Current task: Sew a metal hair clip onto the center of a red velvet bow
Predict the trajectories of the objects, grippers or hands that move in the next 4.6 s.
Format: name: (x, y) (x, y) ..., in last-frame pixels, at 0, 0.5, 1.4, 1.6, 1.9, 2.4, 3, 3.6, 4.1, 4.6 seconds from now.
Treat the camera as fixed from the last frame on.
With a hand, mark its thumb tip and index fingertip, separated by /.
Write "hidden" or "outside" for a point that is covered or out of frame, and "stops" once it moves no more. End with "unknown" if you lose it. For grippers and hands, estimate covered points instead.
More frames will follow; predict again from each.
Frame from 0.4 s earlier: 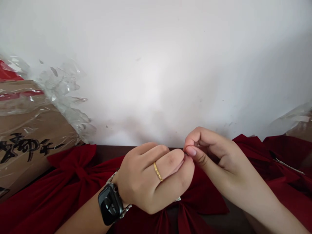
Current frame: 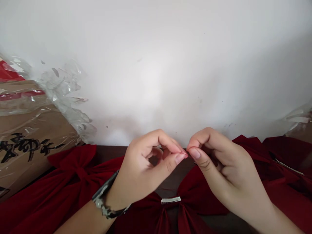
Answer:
sewing needle with red thread: (187, 152) (184, 149) (176, 149) (176, 150) (180, 151) (182, 152) (189, 154) (187, 149) (188, 149) (187, 151)
left hand: (183, 155)/(180, 158) (183, 147)/(177, 140) (185, 156)/(174, 139) (184, 155)/(175, 141) (187, 159)/(179, 143) (188, 160)/(177, 146) (183, 159)/(180, 153) (181, 152)/(188, 148) (189, 158)/(188, 150) (184, 154)/(188, 155)
right hand: (189, 149)/(193, 158) (192, 152)/(187, 157) (206, 164)/(180, 154) (194, 162)/(180, 150) (193, 159)/(182, 156) (194, 158)/(192, 169) (193, 157)/(194, 160) (196, 152)/(198, 159) (195, 151)/(195, 159) (193, 153)/(191, 159)

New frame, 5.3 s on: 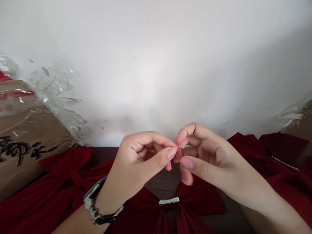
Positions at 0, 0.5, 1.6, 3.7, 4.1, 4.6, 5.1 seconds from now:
sewing needle with red thread: (178, 150) (184, 154) (183, 156) (190, 177) (188, 161) (180, 153) (176, 151)
left hand: (177, 150)/(177, 155) (178, 156)/(185, 159) (175, 156)/(181, 162) unknown
right hand: (179, 159)/(181, 149) (183, 160)/(189, 164) (185, 159)/(183, 165) (184, 161)/(189, 174) (189, 149)/(191, 159) (187, 160)/(184, 165) (201, 171)/(184, 166)

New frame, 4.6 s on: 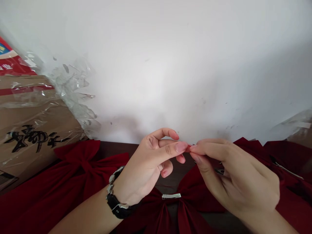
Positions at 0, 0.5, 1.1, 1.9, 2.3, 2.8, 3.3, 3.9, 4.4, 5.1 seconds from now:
sewing needle with red thread: (189, 148) (186, 145) (193, 150) (195, 146) (193, 150) (196, 151) (189, 149) (189, 149) (189, 148) (192, 151)
left hand: (187, 142)/(178, 140) (188, 148)/(181, 140) (189, 152)/(177, 145) (192, 153)/(195, 147) (190, 153)/(192, 152) (191, 152)/(191, 153) (188, 149)/(186, 153) (186, 148)/(189, 153) (184, 151)/(187, 156) (185, 154)/(191, 158)
right hand: (195, 154)/(193, 157) (207, 163)/(194, 156) (193, 155)/(198, 155) (198, 148)/(200, 154) (197, 148)/(197, 154) (201, 156)/(207, 158) (195, 155)/(195, 147) (187, 153)/(193, 155) (191, 152)/(192, 157) (196, 154)/(196, 158)

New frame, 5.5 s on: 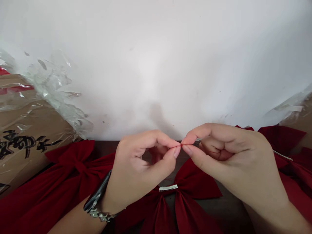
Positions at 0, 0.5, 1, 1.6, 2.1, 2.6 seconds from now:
sewing needle with red thread: (181, 145) (178, 145) (181, 148) (184, 150) (185, 151) (180, 152)
left hand: (175, 149)/(179, 154) (171, 144)/(175, 155) (170, 151)/(176, 154) (174, 152)/(180, 158) (175, 154)/(181, 162) (170, 154)/(174, 166)
right hand: (186, 147)/(185, 151) (177, 154)/(181, 136) (182, 150)/(189, 150) (185, 153)/(189, 157) (187, 153)/(190, 157) (183, 153)/(185, 159)

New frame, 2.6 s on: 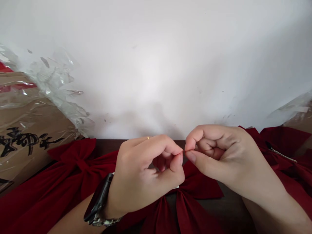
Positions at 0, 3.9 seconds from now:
sewing needle with red thread: (184, 151) (208, 129)
left hand: (173, 154)/(178, 166) (178, 144)/(176, 130)
right hand: (187, 153)/(189, 159) (206, 126)/(203, 114)

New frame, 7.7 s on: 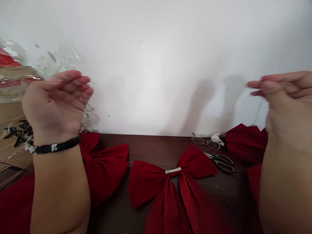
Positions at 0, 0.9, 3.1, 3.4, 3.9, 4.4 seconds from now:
sewing needle with red thread: (258, 91) (191, 113) (306, 77) (264, 82) (290, 75) (225, 116)
red velvet bow with metal clip: (174, 185) (174, 185) (174, 185) (177, 182) (193, 175) (205, 146)
left hand: (64, 81)/(77, 74) (141, 112)/(140, 115) (145, 125)/(145, 122) (178, 177)/(172, 164) (172, 154)/(176, 160) (182, 144)/(187, 134)

